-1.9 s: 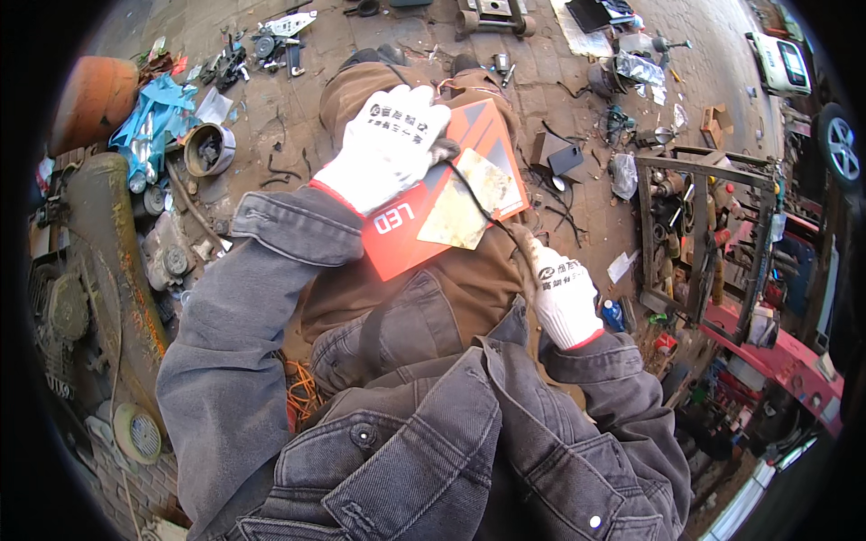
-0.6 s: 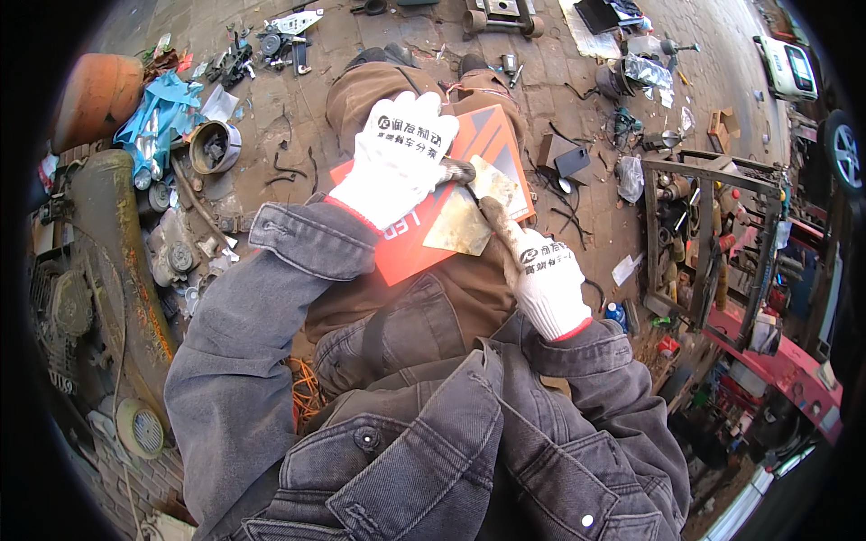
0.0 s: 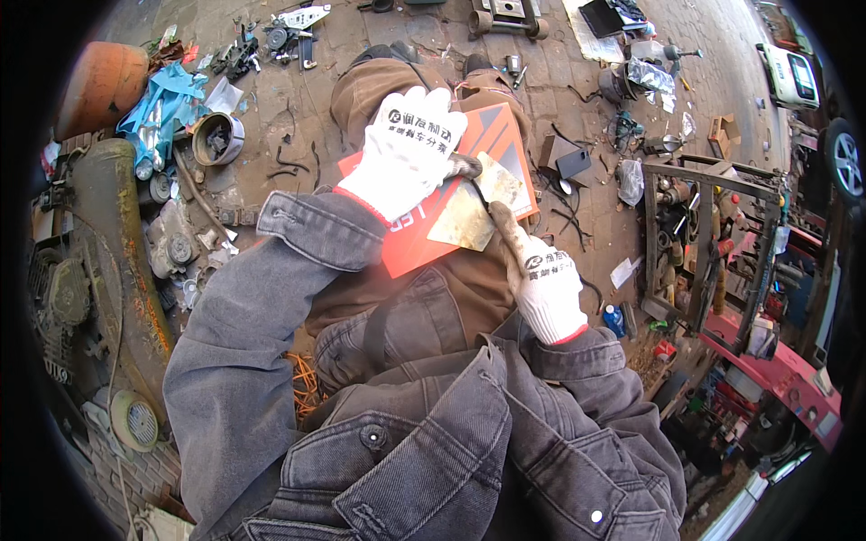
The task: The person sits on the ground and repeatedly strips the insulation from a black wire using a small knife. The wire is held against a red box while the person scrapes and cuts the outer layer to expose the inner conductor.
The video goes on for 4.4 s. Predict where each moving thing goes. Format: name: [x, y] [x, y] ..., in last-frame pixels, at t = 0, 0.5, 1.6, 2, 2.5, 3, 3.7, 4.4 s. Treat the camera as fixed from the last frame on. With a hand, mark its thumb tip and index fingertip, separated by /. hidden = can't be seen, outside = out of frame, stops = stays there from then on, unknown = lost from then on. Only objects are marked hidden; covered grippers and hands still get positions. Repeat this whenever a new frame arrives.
black sheathed wire with colored inner strands: [478, 191] [478, 197] [479, 202] [480, 200] [481, 198] [480, 196] [477, 200] [466, 223]
small dark utility knife: [497, 220] [494, 221] [503, 238] [508, 242] [513, 241] [515, 245] [516, 224] [543, 232]
left hand: [463, 164]/[451, 128] [467, 168]/[449, 129] [465, 164]/[450, 129] [467, 164]/[450, 129] [470, 163]/[449, 129] [458, 164]/[446, 129] [457, 166]/[430, 134] [438, 169]/[411, 143]
right hand: [489, 240]/[494, 192] [498, 247]/[494, 204] [524, 275]/[507, 220] [534, 276]/[524, 247] [538, 273]/[528, 245] [529, 265]/[524, 248] [528, 260]/[511, 224] [532, 241]/[532, 225]

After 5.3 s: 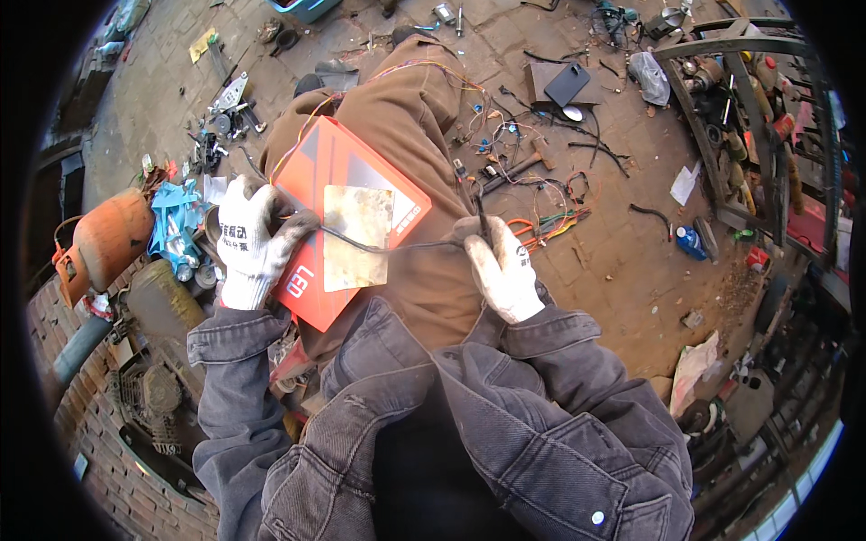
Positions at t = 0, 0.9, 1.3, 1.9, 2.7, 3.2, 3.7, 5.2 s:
black sheathed wire with colored inner strands: [379, 250] [377, 258] [377, 265] [373, 275] [379, 279] [378, 277] [380, 277] [382, 251]
small dark utility knife: [483, 220] [470, 238] [484, 226] [473, 235] [476, 196] [476, 201] [479, 182] [493, 245]
red LED box with a worn tan patch: [341, 220] [344, 215] [348, 215] [352, 210] [357, 183] [356, 185] [357, 188] [272, 256]
left hand: [306, 219]/[276, 213] [311, 226]/[277, 218] [308, 224]/[277, 217] [302, 224]/[273, 217] [311, 228]/[282, 211] [307, 225]/[281, 209] [313, 227]/[282, 211] [300, 231]/[297, 208]
right hand: [466, 243]/[457, 229] [456, 248]/[450, 235] [445, 252]/[473, 213] [452, 266]/[467, 233] [454, 230]/[474, 198] [451, 225]/[461, 199] [468, 211]/[467, 205] [454, 265]/[464, 225]

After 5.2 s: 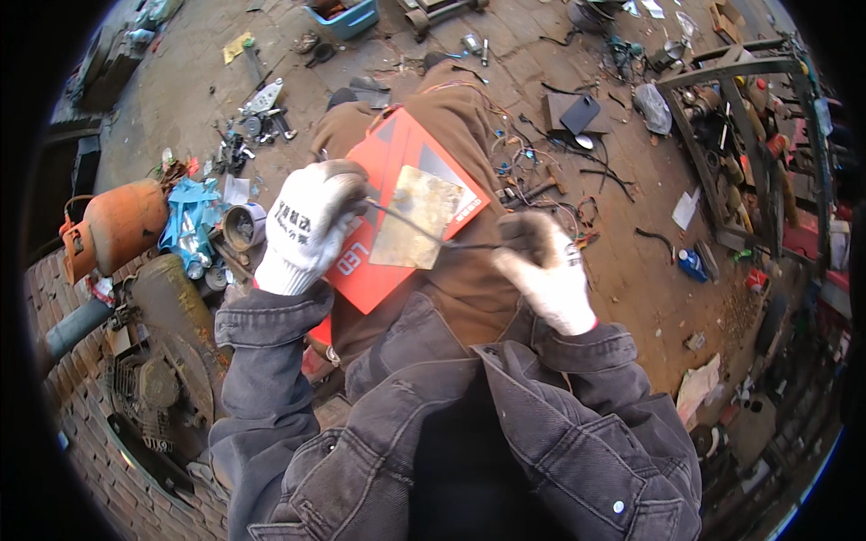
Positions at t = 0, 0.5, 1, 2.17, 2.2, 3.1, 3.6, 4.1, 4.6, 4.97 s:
black sheathed wire with colored inner strands: [433, 238] [427, 134] [456, 124] [497, 196] [494, 199] [470, 282] [532, 298] [533, 94] [306, 246] [327, 228]
small dark utility knife: [530, 239] [592, 147] [466, 111] [520, 200] [517, 199] [528, 260] [664, 266] [672, 241] [299, 363] [318, 328]
left hand: [354, 213]/[359, 188] [356, 171]/[359, 155] [415, 160]/[423, 127] [434, 219]/[455, 198] [439, 223]/[458, 199] [435, 355]/[442, 356] [334, 327]/[347, 307] [295, 94]/[313, 89] [268, 199]/[319, 242] [300, 259]/[320, 243]
right hand: [496, 257]/[504, 223] [527, 149]/[552, 122] [440, 139]/[438, 143] [498, 232]/[487, 244] [497, 232]/[484, 243] [504, 302]/[518, 330] [627, 296]/[633, 313] [611, 249]/[591, 247] [317, 377]/[299, 338] [333, 361]/[320, 316]

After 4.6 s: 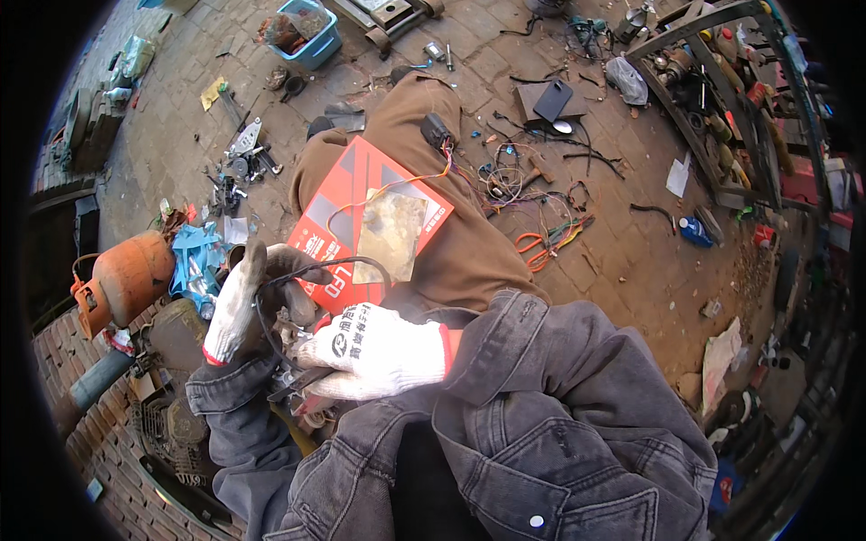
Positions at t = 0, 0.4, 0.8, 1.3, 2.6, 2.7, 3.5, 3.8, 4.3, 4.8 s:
black sheathed wire with colored inner strands: [291, 276] [305, 258] [273, 297] [327, 260] [331, 265] [328, 266] [312, 249] [324, 265] [453, 204] [467, 183]
small dark utility knife: [300, 381] [312, 348] [375, 277] [400, 288] [415, 289] [400, 300] hidden hidden [532, 131] [554, 55]
left hand: [248, 240]/[305, 270] [285, 288]/[301, 271] [261, 315]/[262, 288] [306, 268]/[289, 218] [297, 279]/[298, 244] [291, 272]/[294, 237] [348, 263]/[356, 244] [344, 282]/[360, 268] [410, 268]/[403, 236] [435, 276]/[433, 238]
right hand: [317, 393]/[298, 359] [328, 376]/[314, 337] [395, 306]/[387, 283] [403, 332]/[388, 300] [418, 319]/[395, 268] [415, 327]/[385, 276] [407, 313]/[387, 279] [393, 262]/[380, 239] [461, 150]/[445, 140] [450, 71]/[457, 65]

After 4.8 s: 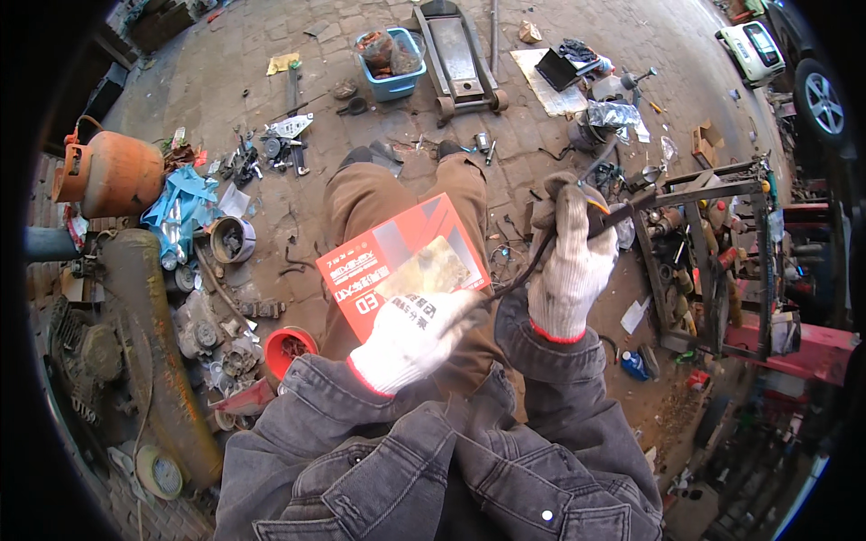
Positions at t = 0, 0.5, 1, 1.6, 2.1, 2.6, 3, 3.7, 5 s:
black sheathed wire with colored inner strands: [530, 268] [491, 300] [429, 259] [410, 259] [402, 266] [391, 267] [391, 276] [380, 277] [382, 276]
small dark utility knife: [622, 212] [508, 225] [454, 270] [420, 285] [383, 295] [472, 300] [520, 302] stops
left hand: [468, 327]/[478, 298] [494, 387]/[498, 368] [444, 355]/[439, 332] [416, 241]/[424, 220] [422, 226]/[408, 209] [401, 223]/[399, 214] [401, 223]/[398, 215] [389, 220]/[388, 209] [390, 219]/[390, 207]
right hand: [562, 192]/[561, 188] [475, 227]/[466, 237] [433, 276]/[432, 266] [419, 300]/[429, 278] [395, 319]/[415, 282] [433, 314]/[439, 285] [529, 292]/[502, 295] [509, 286]/[491, 282] [507, 291]/[489, 292]

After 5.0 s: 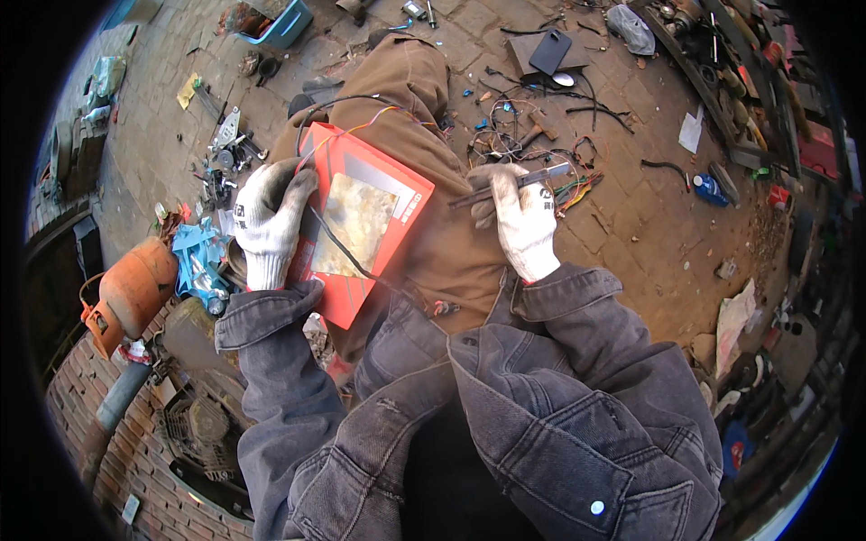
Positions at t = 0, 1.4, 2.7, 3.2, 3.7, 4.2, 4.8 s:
black sheathed wire with colored inner strands: [333, 239] [358, 222] [379, 197] stops
small dark utility knife: [507, 187] [471, 179] [352, 191] [348, 194] [343, 197] [352, 201] [360, 207]
red LED box with a worn tan patch: [349, 220] [359, 219] [369, 221] stops
left hand: [304, 180]/[299, 167] [321, 162]/[321, 149] [339, 156]/[341, 139] [338, 155]/[341, 138] [338, 160]/[343, 135] [342, 166]/[343, 133] [343, 162]/[345, 147]
right hand: [488, 177]/[471, 184] [471, 208]/[462, 186] [370, 216]/[351, 175] [365, 218]/[345, 179] [363, 215]/[334, 184] [371, 214]/[335, 185] [381, 223]/[347, 195]

